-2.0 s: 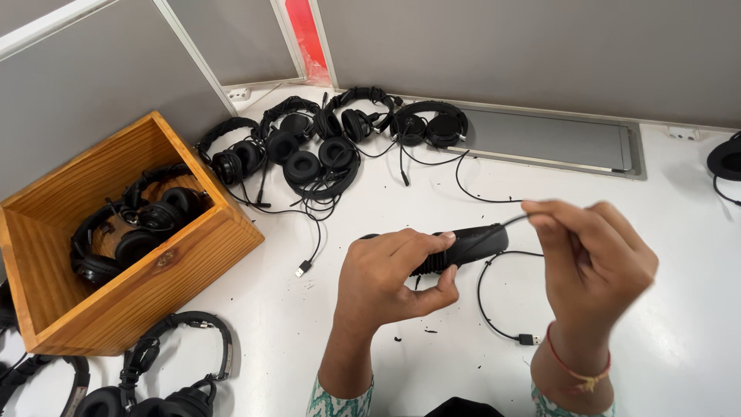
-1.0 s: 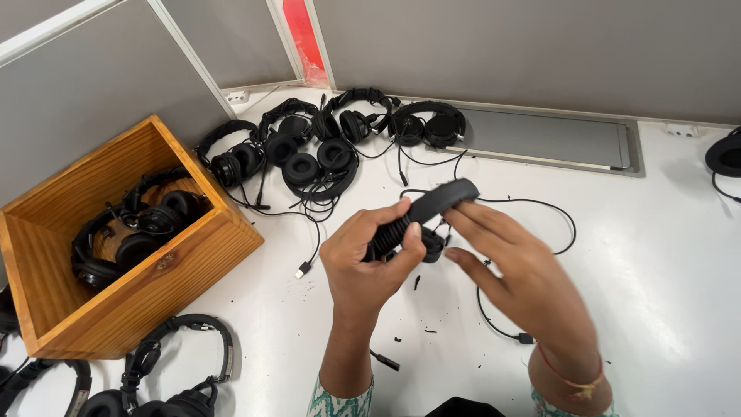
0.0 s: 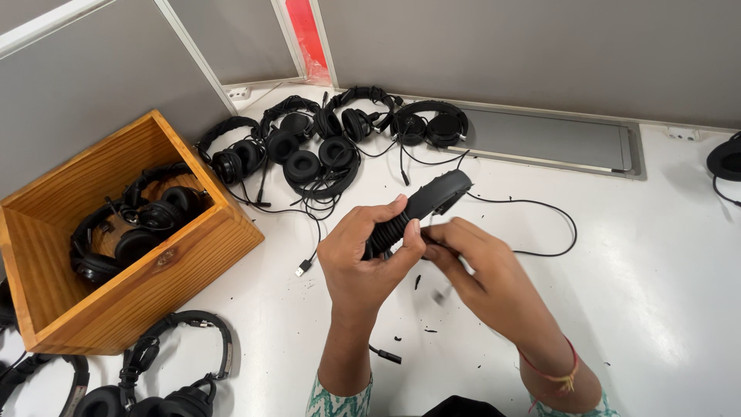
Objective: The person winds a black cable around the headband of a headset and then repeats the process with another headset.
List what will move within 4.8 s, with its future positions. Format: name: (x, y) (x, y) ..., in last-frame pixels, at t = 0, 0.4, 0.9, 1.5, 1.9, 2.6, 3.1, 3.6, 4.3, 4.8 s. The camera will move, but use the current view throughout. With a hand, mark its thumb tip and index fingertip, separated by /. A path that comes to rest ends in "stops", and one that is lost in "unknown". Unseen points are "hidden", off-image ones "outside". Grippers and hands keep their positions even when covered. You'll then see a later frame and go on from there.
black headset with cable-wrapped headband: (415, 212) (435, 243) (439, 255) (444, 251) (442, 244) (449, 250) (458, 250) (446, 236) (437, 225) (446, 234)
left hand: (416, 218)/(398, 207) (457, 256)/(445, 222) (461, 263)/(442, 236) (456, 261)/(444, 221) (451, 257)/(441, 238) (454, 258)/(445, 226) (453, 255)/(450, 226) (448, 239)/(439, 222) (452, 248)/(430, 206) (455, 259)/(449, 204)
right hand: (432, 252)/(429, 243) (467, 240)/(469, 226) (455, 232)/(467, 222) (459, 228)/(467, 228) (451, 224)/(461, 221) (465, 229)/(465, 223) (475, 209)/(486, 194) (474, 285)/(478, 253) (444, 266)/(450, 257) (468, 264)/(472, 253)

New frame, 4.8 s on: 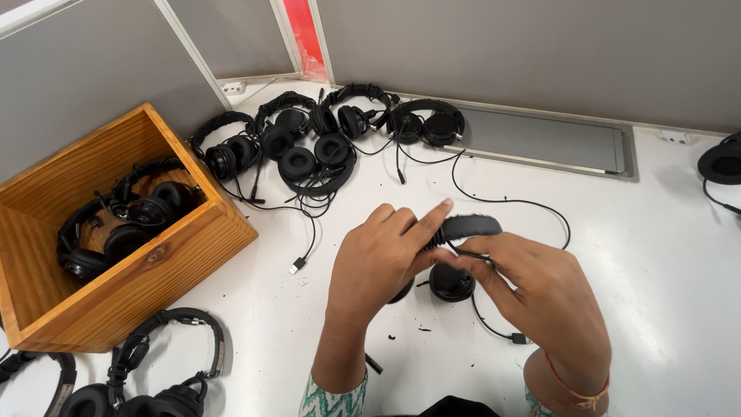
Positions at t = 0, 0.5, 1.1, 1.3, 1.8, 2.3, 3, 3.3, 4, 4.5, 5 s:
black headset with cable-wrapped headband: (445, 232) (448, 253) (452, 265) (454, 263) (434, 234) (423, 227) (421, 219) (425, 226) (459, 256) (412, 212) (404, 206)
left hand: (454, 257)/(448, 201) (456, 265)/(444, 231) (464, 272)/(445, 248) (460, 268)/(440, 253) (445, 242)/(425, 218) (437, 236)/(414, 210) (439, 239)/(412, 206) (433, 239)/(415, 212) (453, 266)/(443, 250) (416, 221)/(402, 199) (411, 213)/(391, 192)
right hand: (466, 261)/(471, 250) (465, 245)/(467, 232) (460, 240)/(461, 234) (457, 237)/(460, 229) (477, 254)/(479, 236) (426, 255)/(422, 202) (452, 249)/(456, 232) (454, 254)/(451, 237) (457, 228)/(453, 222) (473, 230)/(474, 216) (413, 240)/(412, 184)

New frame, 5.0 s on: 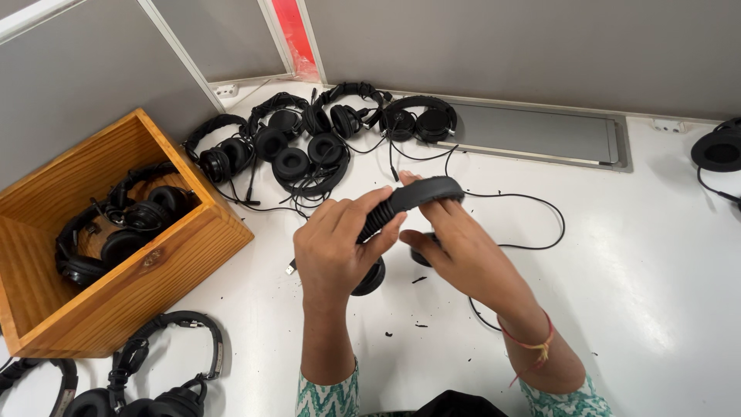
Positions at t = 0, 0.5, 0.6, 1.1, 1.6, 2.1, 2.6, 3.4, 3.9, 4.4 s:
black headset with cable-wrapped headband: (396, 203) (390, 200) (387, 199) (410, 226) (441, 251) (405, 218) (385, 195) (392, 199) (404, 214) (385, 226)
left hand: (403, 210)/(382, 190) (400, 207)/(377, 183) (400, 208)/(377, 181) (425, 236)/(409, 206) (444, 260)/(434, 239) (414, 225)/(399, 199) (392, 202)/(372, 186) (402, 204)/(381, 186) (414, 226)/(395, 202) (396, 247)/(372, 184)
right hand: (406, 237)/(404, 181) (408, 242)/(411, 226) (421, 238)/(421, 224) (430, 229)/(433, 227) (442, 223)/(449, 216) (472, 214)/(478, 209) (403, 244)/(405, 197) (412, 231)/(416, 213) (420, 213)/(432, 199) (413, 227)/(424, 208)

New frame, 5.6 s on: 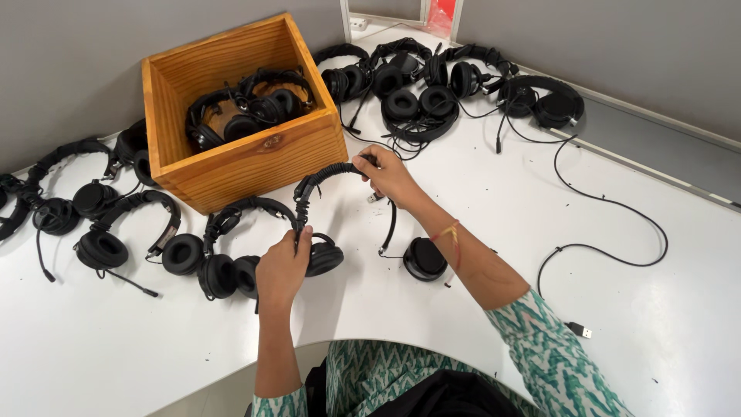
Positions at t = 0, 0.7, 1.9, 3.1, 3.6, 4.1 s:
black headset with cable-wrapped headband: (336, 185) (332, 204) (331, 207) (318, 205) stops
left hand: (308, 229)/(301, 250) (310, 234)/(287, 249) (321, 268)/(303, 237) (317, 254)/(285, 222) (332, 237)/(307, 213) (338, 237)/(320, 217)
right hand: (353, 159)/(356, 164) (346, 182)/(340, 170) (390, 280)/(378, 240) (491, 156)/(504, 133) (559, 114)/(576, 82) (525, 123)/(543, 82)

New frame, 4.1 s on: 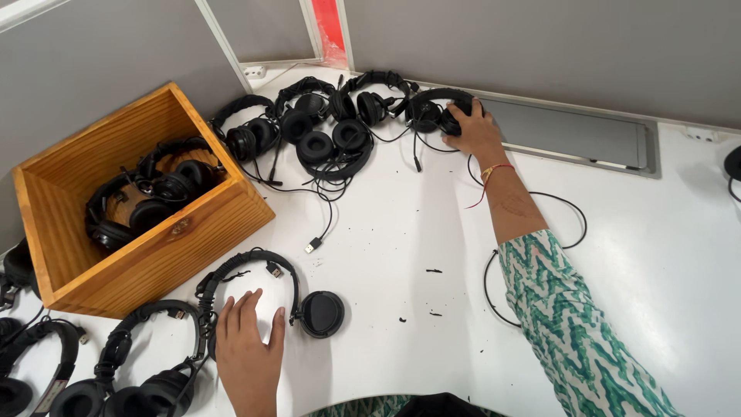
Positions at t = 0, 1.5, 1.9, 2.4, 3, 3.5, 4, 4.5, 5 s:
black headset with microphone and USB cable: (440, 111) (579, 62) (594, 108) (490, 128) (506, 162) (530, 193) (583, 203) (630, 169) (621, 188)
left hand: (280, 310)/(256, 294) (456, 174)/(423, 111) (493, 154)/(493, 129) (434, 175)/(436, 150) (453, 196)/(465, 156) (486, 213)/(461, 191) (487, 195)/(451, 172) (498, 216)/(457, 188) (530, 225)/(506, 199)
right hand: (441, 143)/(446, 103) (624, 57)/(618, 27) (565, 129)/(634, 101) (547, 174)/(537, 130) (579, 171)/(543, 146) (567, 171)/(592, 176) (700, 186)/(702, 193) outside outside

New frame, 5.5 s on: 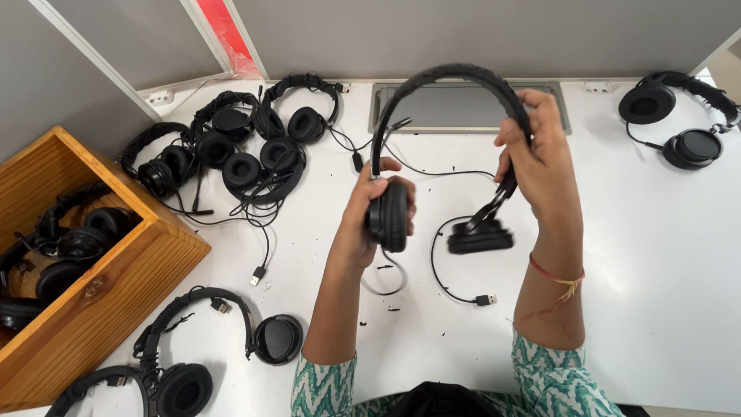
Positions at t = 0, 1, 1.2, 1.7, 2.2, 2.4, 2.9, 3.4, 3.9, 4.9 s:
black headset with microphone and USB cable: (449, 156) (465, 169) (465, 172) (465, 185) (463, 187) (461, 190) (442, 214) (391, 177) (370, 156) (401, 216)
left hand: (383, 182)/(399, 166) (434, 221)/(382, 149) (421, 207)/(396, 173) (401, 190)/(404, 211) (397, 192)/(406, 208) (393, 189)/(402, 201) (380, 179)/(394, 196) (338, 164)/(354, 164) (323, 167)/(341, 169) (425, 243)/(407, 176)
right hand: (507, 117)/(508, 103) (527, 111)/(539, 108) (519, 114)/(538, 114) (510, 120)/(525, 116) (503, 121)/(518, 115) (501, 121)/(509, 110) (473, 145)/(473, 121) (410, 270)/(411, 255) (410, 236)/(401, 224) (435, 194)/(434, 188)

